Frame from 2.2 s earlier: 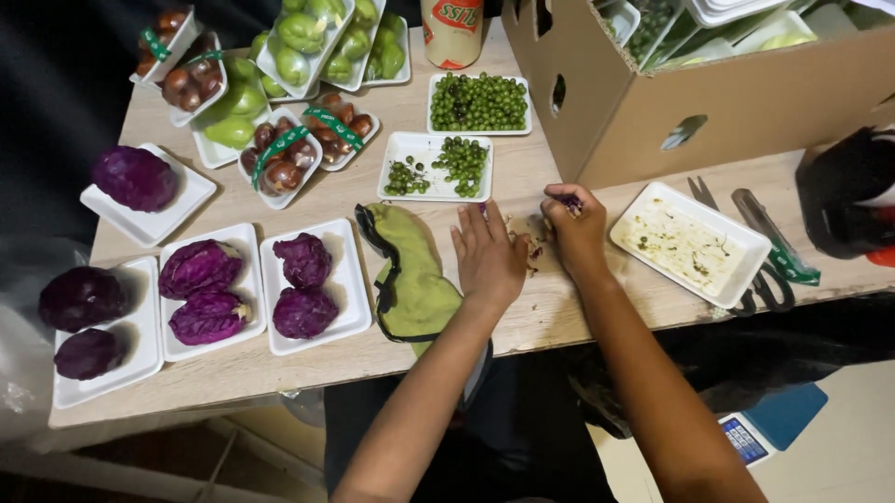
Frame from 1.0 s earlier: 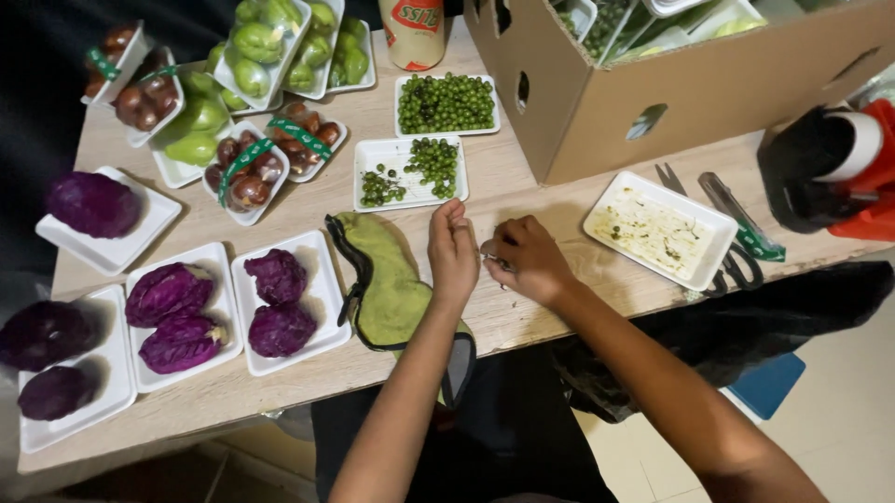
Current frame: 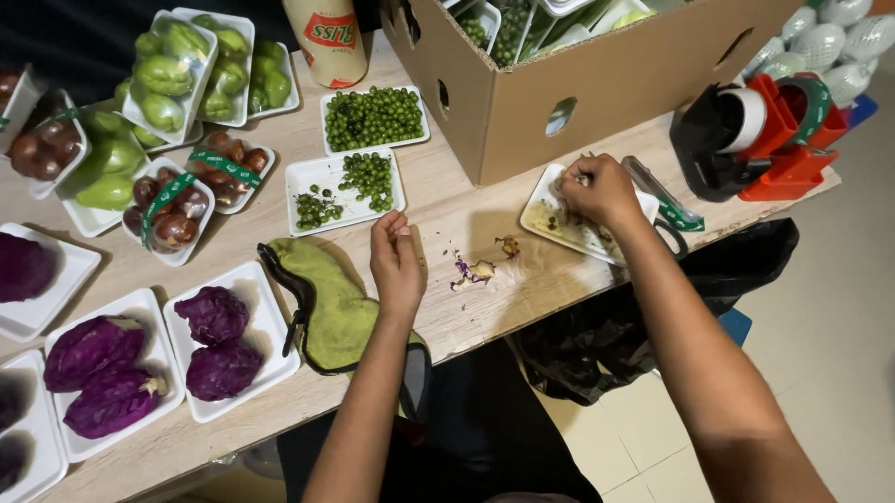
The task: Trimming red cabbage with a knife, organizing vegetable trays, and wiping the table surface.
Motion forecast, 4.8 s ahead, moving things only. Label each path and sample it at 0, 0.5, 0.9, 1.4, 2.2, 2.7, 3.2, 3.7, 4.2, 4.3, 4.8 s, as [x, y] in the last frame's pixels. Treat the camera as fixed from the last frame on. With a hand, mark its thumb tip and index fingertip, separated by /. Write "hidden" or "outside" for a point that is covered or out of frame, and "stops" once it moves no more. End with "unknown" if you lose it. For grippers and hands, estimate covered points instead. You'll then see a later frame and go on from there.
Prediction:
clump of dark purple cabbage trimmings: [582, 182] [593, 208] stops
bunch of small cabbage scraps: [478, 268] [478, 268] [478, 268] [478, 268] [478, 268] [437, 275] [458, 281] [478, 286] stops
left hand: [402, 231]/[395, 213] [401, 229]/[394, 213] [384, 231]/[386, 214] [348, 233]/[363, 219] [356, 231]/[366, 221] [367, 231]/[377, 222] stops
right hand: [562, 185]/[562, 184] [605, 151]/[591, 147] [489, 269]/[494, 230] [414, 282]/[434, 227] [451, 243]/[444, 245] [430, 298]/[426, 274] [441, 286]/[455, 282] [453, 261]/[464, 258] [560, 203]/[563, 199] [575, 187]/[566, 186] [539, 223]/[522, 214]

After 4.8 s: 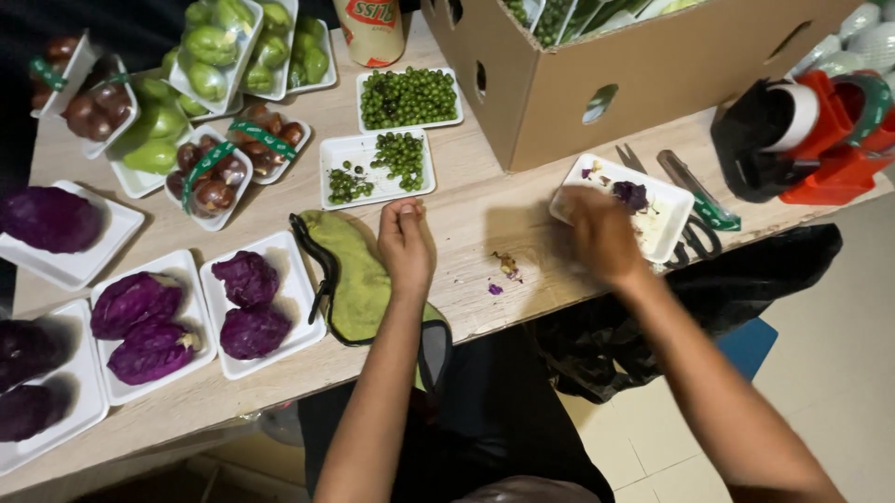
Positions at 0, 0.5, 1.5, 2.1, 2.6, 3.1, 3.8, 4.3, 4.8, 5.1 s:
bunch of small cabbage scraps: [505, 268] [505, 268] hidden hidden [643, 270] [588, 208] stops
left hand: [402, 207]/[414, 202] [467, 231]/[461, 212] [580, 312]/[577, 280] [582, 365]/[595, 344] [680, 374]/[686, 320] [625, 339]/[629, 303] [703, 287]/[709, 217] [647, 178]/[657, 162] [558, 267]/[551, 256] [354, 365]/[354, 348]
right hand: [571, 210]/[554, 200] [598, 279]/[587, 274] [552, 310]/[554, 312] [574, 291]/[569, 296] [654, 263]/[627, 247] [697, 162]/[683, 149] [772, 171]/[711, 141] [734, 200]/[724, 182] [579, 222]/[582, 199] [364, 305]/[347, 258]

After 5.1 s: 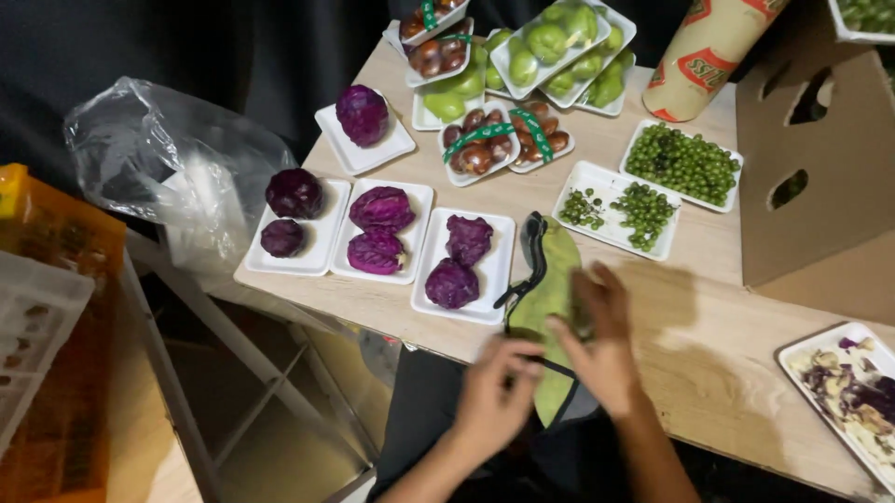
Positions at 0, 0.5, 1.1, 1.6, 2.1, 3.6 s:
green cloth with black trim: [548, 310] [575, 321] [711, 364] [712, 360] [751, 373] [757, 350]
white tray partly filled with green berries: [617, 211] [617, 211] [617, 211] [618, 210] [674, 242] [677, 237]
wrapped tray of dark tomatoes with green tape: [480, 142] [480, 142] [480, 142] [480, 142] [480, 142] [514, 92]
left hand: [531, 367]/[539, 352] [423, 302]/[408, 279] [435, 282]/[431, 278] [565, 217]/[564, 200] [624, 253]/[616, 229] [463, 84]/[479, 98]
right hand: [557, 320]/[573, 274] [584, 331]/[569, 296] [717, 410]/[710, 373] [719, 406]/[716, 367] [757, 420]/[761, 387] [748, 405]/[753, 368]

